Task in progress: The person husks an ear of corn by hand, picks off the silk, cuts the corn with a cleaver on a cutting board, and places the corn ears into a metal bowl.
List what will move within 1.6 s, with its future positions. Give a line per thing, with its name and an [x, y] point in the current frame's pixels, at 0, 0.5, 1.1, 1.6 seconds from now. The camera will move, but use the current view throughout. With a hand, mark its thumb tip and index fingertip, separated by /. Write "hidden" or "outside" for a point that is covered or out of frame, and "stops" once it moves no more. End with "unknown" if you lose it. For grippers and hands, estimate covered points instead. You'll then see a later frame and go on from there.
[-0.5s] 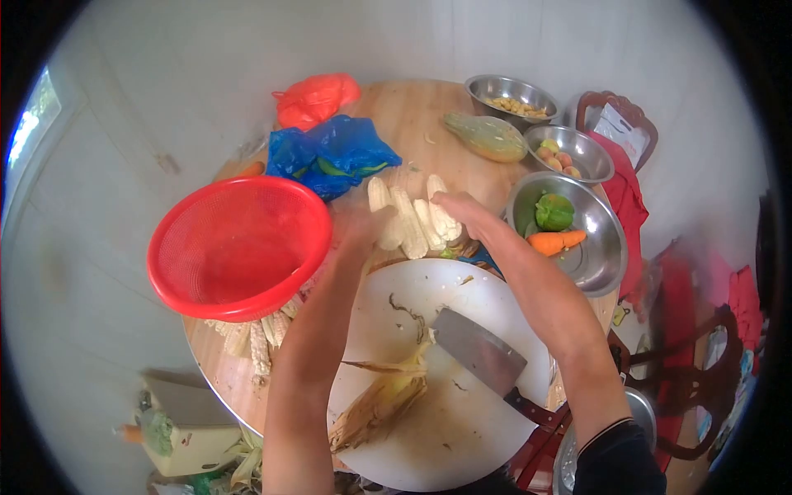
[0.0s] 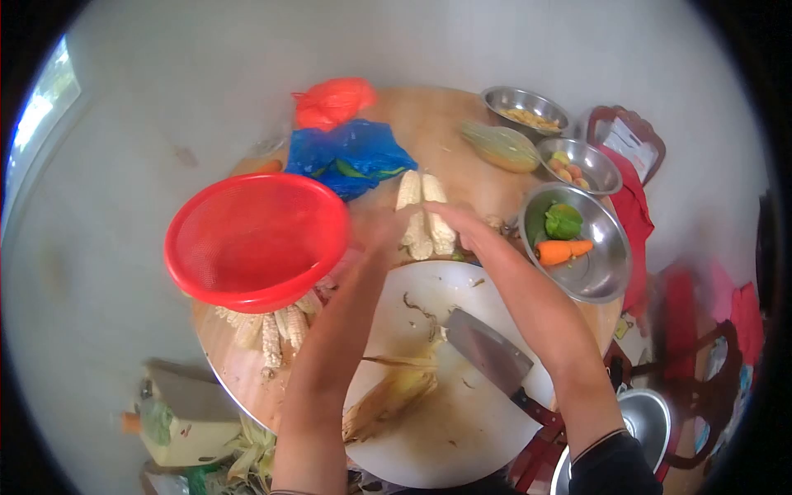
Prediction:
bunch of husked corn ears: [424, 214] [395, 156] [596, 445] [608, 494]
left hand: [414, 212]/[407, 215] [404, 164]/[391, 161] [587, 493]/[576, 451] outside/[598, 487]
right hand: [424, 203]/[431, 213] [400, 162]/[402, 176] [610, 469]/[619, 425] outside

